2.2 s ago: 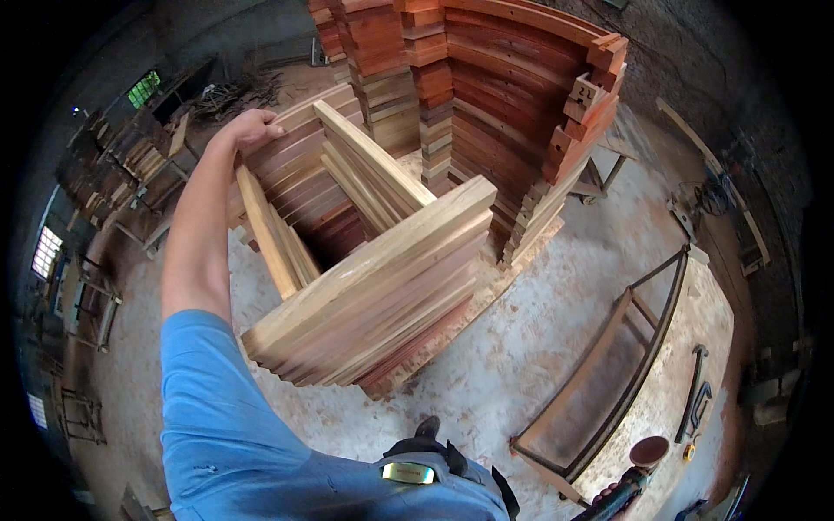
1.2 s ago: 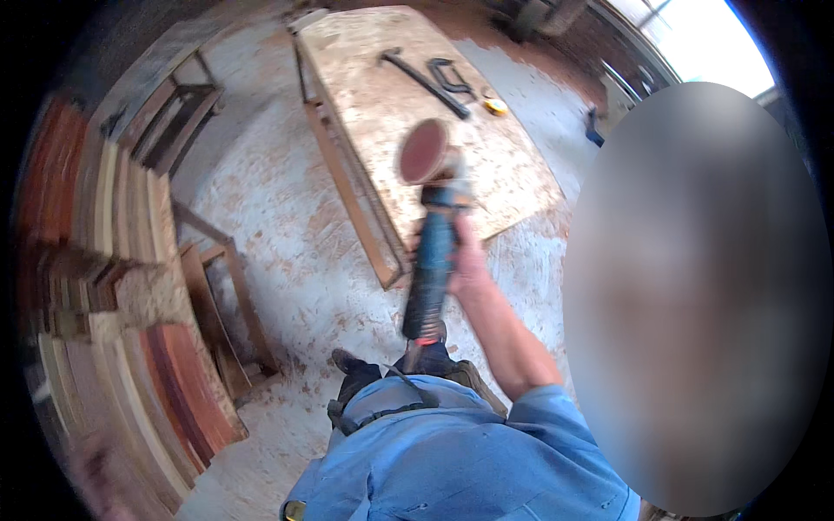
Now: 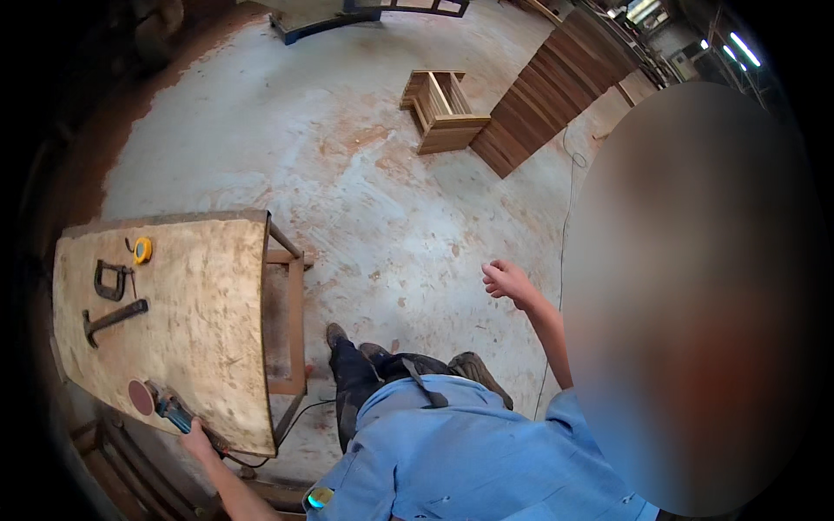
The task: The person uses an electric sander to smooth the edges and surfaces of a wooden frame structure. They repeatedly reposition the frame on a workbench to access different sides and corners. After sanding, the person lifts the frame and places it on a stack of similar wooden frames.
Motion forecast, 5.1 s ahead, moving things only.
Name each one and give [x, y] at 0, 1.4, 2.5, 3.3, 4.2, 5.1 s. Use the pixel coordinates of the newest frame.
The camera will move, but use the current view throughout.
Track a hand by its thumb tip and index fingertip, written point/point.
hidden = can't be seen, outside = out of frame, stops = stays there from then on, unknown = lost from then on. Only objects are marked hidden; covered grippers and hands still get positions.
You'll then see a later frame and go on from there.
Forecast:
bundle of light wooden frames: [443, 109] [443, 109] [440, 105] [443, 119] [445, 125] [439, 133]
left hand: [196, 419]/[195, 427] [208, 299]/[187, 307] [363, 208]/[354, 222] [421, 138]/[409, 141] [418, 138]/[422, 149] [405, 144]/[406, 154]
right hand: [485, 268]/[487, 274] [482, 180]/[481, 190] [461, 121]/[467, 126] [455, 117]/[454, 125] [462, 117]/[452, 129] [453, 121]/[443, 133]

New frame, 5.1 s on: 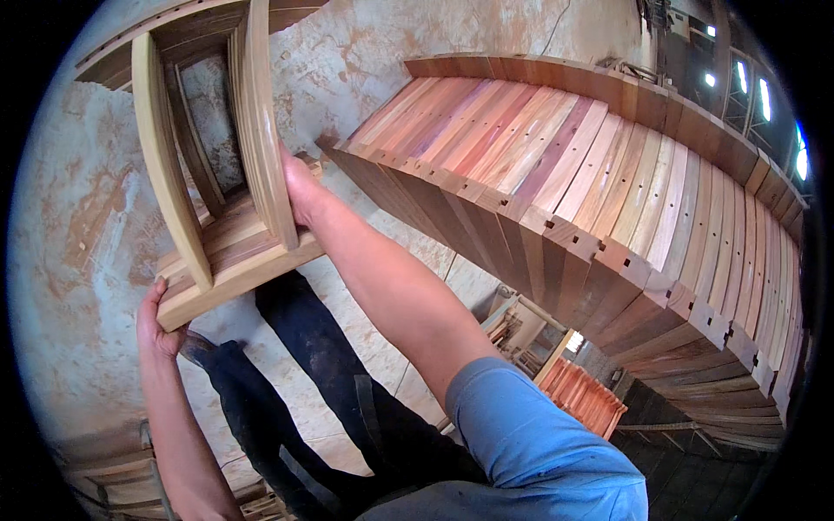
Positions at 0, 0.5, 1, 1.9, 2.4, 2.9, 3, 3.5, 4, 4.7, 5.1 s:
bundle of light wooden frames: [241, 150] [244, 148] [232, 157] [117, 454] outside [134, 468] [133, 460] [126, 451] [130, 464] stops
left hand: [161, 276]/[173, 274] [172, 299]/[150, 262] [274, 230]/[237, 182] [151, 391]/[143, 361] [196, 459]/[182, 436] [149, 427]/[147, 413] [147, 421]/[147, 410] [144, 416]/[143, 403] [147, 428]/[143, 415] [139, 432]/[147, 429] [142, 440]/[153, 441]
right hand: [278, 131]/[252, 158] [257, 111]/[239, 132] [253, 118]/[234, 140] [187, 296]/[187, 280] [179, 408]/[182, 402] [137, 396]/[145, 379] [139, 391]/[145, 371] [122, 377]/[131, 361] [128, 393]/[133, 377] [134, 385]/[139, 373] [132, 382]/[138, 371]

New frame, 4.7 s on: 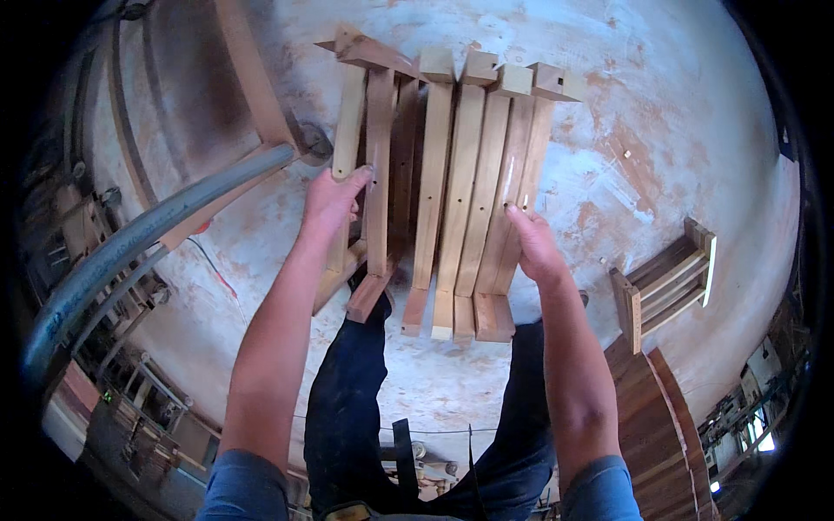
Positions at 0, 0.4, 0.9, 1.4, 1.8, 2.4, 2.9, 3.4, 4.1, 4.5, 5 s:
bundle of light wooden frames: [440, 193] [473, 195] [483, 197] [488, 196] [490, 195] [482, 198] [489, 200] [486, 197] [442, 197] [405, 194] [415, 193]
left hand: [369, 170]/[359, 181] [341, 168]/[328, 188] [325, 170]/[313, 190] [314, 180]/[296, 193] [321, 187]/[284, 174] [391, 207]/[364, 183] [387, 193]/[375, 198] [456, 215]/[447, 209] [411, 220]/[411, 200] [390, 228]/[375, 207] [408, 253]/[430, 213]
right hand: [509, 208]/[497, 205] [511, 205]/[497, 204] [520, 206]/[506, 205] [523, 205]/[508, 208] [514, 205]/[498, 206] [509, 203]/[492, 206] [512, 204]/[497, 206] [502, 203]/[486, 203] [471, 205]/[459, 206] [420, 213]/[414, 209] [462, 238]/[477, 216]

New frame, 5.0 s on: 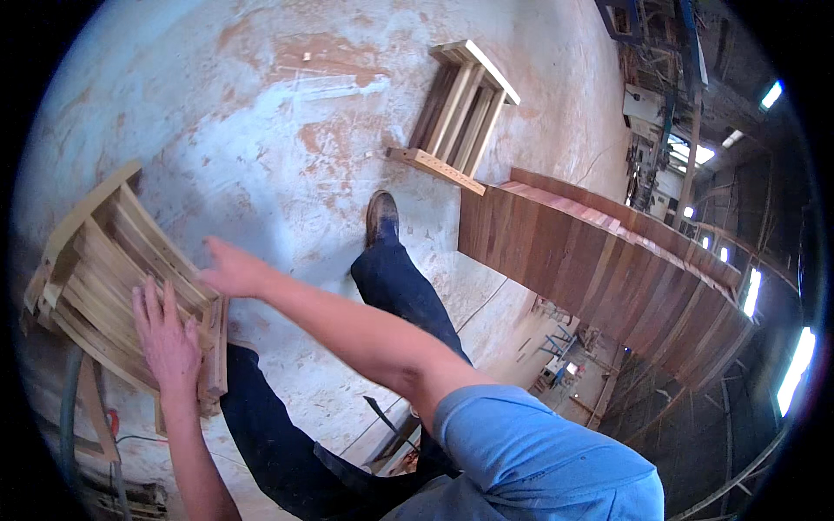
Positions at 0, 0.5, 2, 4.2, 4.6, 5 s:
pale wooden frame: [467, 117] [466, 118] [213, 205] [158, 269] stops
tan wooden frame: hidden hidden [458, 121] [436, 72] [366, 126] [333, 155]
yellowish wooden frame: hidden hidden hidden [423, 124] [423, 124] [403, 132]
left hand: [184, 322]/[166, 283] [181, 350]/[168, 315] [240, 221]/[208, 221] [440, 137]/[410, 104] [367, 192]/[350, 183] [340, 220]/[325, 209]
right hand: [206, 272]/[211, 240] [458, 170]/[468, 173] [232, 255]/[231, 252] [421, 135]/[406, 133] [418, 148]/[426, 155] [407, 154]/[412, 161]

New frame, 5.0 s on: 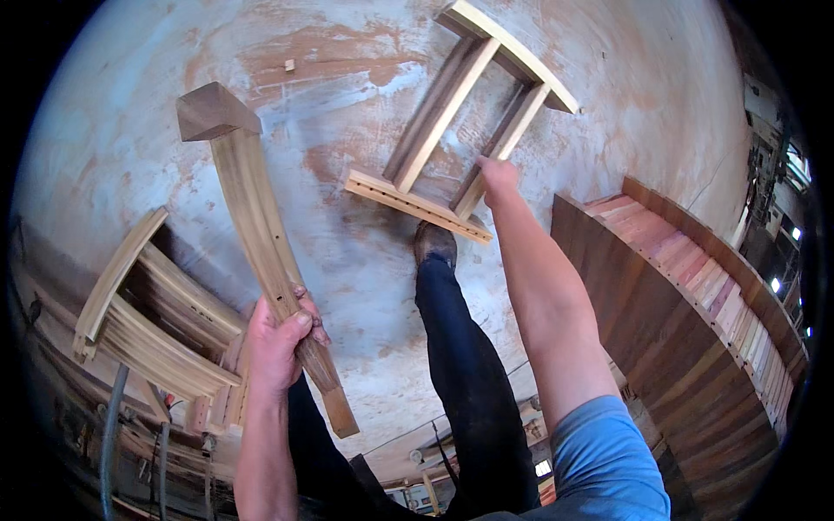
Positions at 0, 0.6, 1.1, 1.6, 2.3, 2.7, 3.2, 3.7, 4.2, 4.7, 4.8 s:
tan wooden frame: [267, 247] [233, 270] [235, 239] [241, 227] [234, 270] [218, 299] [222, 288] [215, 302] [219, 286] [235, 290] [241, 287]
yellowish wooden frame: [469, 130] [483, 125] [298, 151] [271, 172] [277, 248] [234, 302] [238, 286] [224, 312] [238, 299] [242, 269] [249, 266]
pair of dark brown wooden frames: [453, 134] [472, 133] [346, 148] [323, 151] [326, 221] [280, 272] [281, 259] [268, 283] [282, 270] [292, 234] [285, 241]
left hand: [305, 315]/[299, 289] [267, 296]/[267, 284] [301, 243]/[297, 241] [312, 215]/[312, 220] [293, 285]/[302, 254] [281, 320]/[281, 292] [271, 298]/[274, 279] [272, 326]/[276, 301] [280, 318]/[280, 296] [282, 312]/[277, 297] [287, 308]/[283, 293]
right hand: [479, 158]/[489, 165] [512, 157]/[532, 157] [363, 178]/[381, 158] [361, 195]/[368, 178] [317, 236]/[337, 224] [273, 304]/[293, 283] [267, 285]/[289, 267] [264, 326]/[293, 294] [270, 306]/[296, 282] [274, 251]/[299, 240] [259, 259]/[287, 242]

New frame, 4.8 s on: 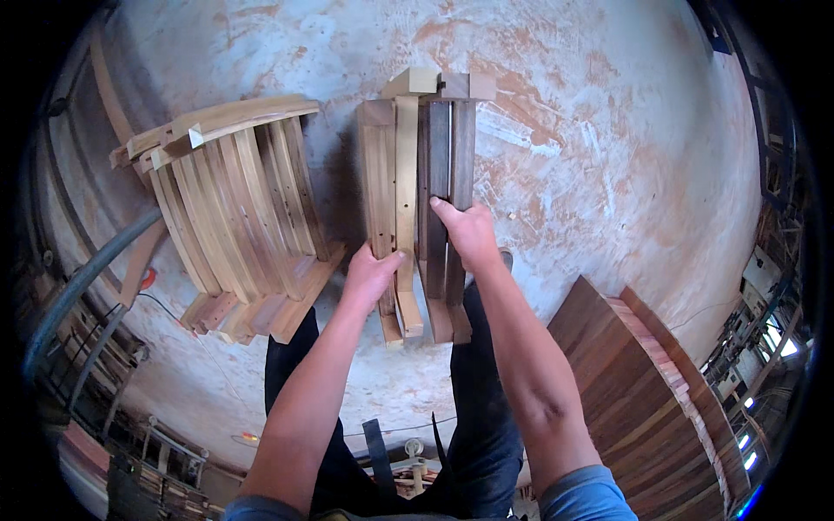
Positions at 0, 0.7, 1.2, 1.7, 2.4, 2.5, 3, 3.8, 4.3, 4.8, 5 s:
tan wooden frame: [379, 215] [358, 210] [364, 215] [360, 214] [355, 216] [358, 215] [351, 211] [327, 243] [333, 245] [324, 257] [308, 274]
yellowish wooden frame: [407, 202] [384, 200] [394, 203] [391, 205] [386, 201] [389, 202] [378, 201] [353, 228] [355, 235] [345, 234] [338, 242]
pair of dark brown wooden frames: [448, 202] [450, 190] [469, 193] [464, 197] [473, 207] [431, 185] [453, 181] [432, 193] [382, 219] [369, 219] [380, 216]
left hand: [399, 255]/[392, 242] [377, 252]/[367, 238] [383, 260]/[375, 248] [379, 258]/[373, 245] [373, 257]/[368, 245] [373, 253]/[367, 239] [367, 256]/[365, 238] [344, 292]/[347, 278] [353, 282]/[341, 268] [340, 297]/[331, 287] [339, 325]/[330, 317]
right hand: [434, 202]/[442, 204] [440, 186]/[452, 189] [467, 196]/[478, 199] [449, 196]/[459, 197] [444, 206]/[459, 205] [412, 175]/[437, 182] [440, 178]/[452, 189] [424, 195]/[436, 205] [366, 233]/[374, 226] [354, 230]/[364, 221] [364, 228]/[381, 218]

